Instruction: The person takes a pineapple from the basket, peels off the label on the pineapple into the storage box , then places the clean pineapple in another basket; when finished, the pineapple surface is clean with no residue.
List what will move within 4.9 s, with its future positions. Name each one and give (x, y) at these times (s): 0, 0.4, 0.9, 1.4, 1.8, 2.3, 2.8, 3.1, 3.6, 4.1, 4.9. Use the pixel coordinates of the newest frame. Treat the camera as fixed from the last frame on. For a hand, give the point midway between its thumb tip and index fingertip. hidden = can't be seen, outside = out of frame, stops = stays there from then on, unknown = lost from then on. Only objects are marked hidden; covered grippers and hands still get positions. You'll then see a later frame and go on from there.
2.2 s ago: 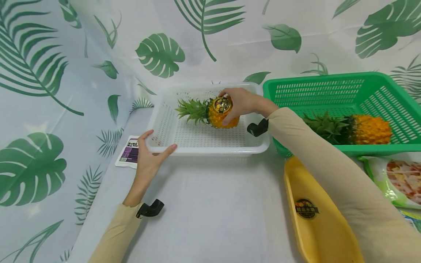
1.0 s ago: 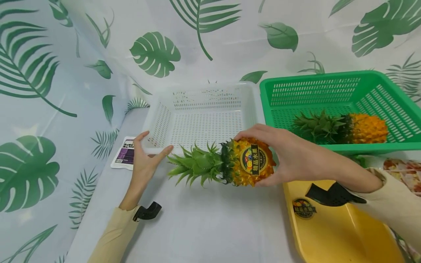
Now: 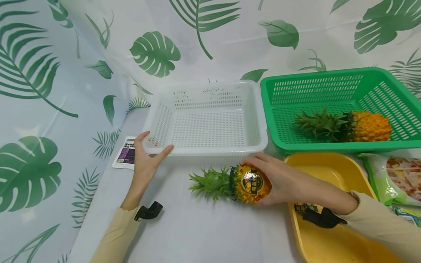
left hand: (167, 139) (167, 138) (167, 139) (175, 140) (229, 182) stops
right hand: (253, 184) (253, 181) (253, 180) (253, 179) (254, 180) (254, 181) (252, 180) (259, 178) (258, 175) (253, 179) (254, 182)

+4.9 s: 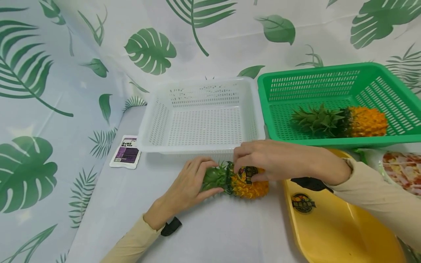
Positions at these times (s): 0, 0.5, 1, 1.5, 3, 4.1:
round black and gold label sticker: (249, 174) (250, 178) (269, 178) (289, 179) (327, 192) (326, 193)
right hand: (251, 179) (251, 176) (266, 179) (300, 179) (325, 184) (328, 191)

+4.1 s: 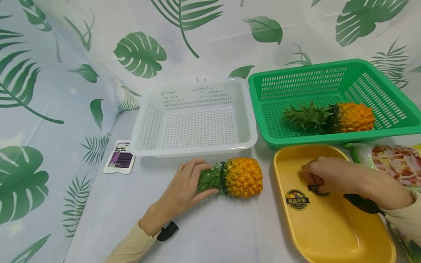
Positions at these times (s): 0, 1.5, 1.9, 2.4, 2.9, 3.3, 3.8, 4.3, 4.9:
pineapple with green crown: (230, 178) (229, 185) (229, 184) (228, 185) (241, 187) (284, 155) (326, 96) (331, 89) (335, 82)
left hand: (222, 178) (220, 184) (220, 183) (220, 184) (209, 174) (202, 158) (261, 167) (282, 147) (284, 132)
right hand: (321, 186) (239, 184) (239, 186) (239, 187) (254, 189) (299, 159) (338, 98) unknown

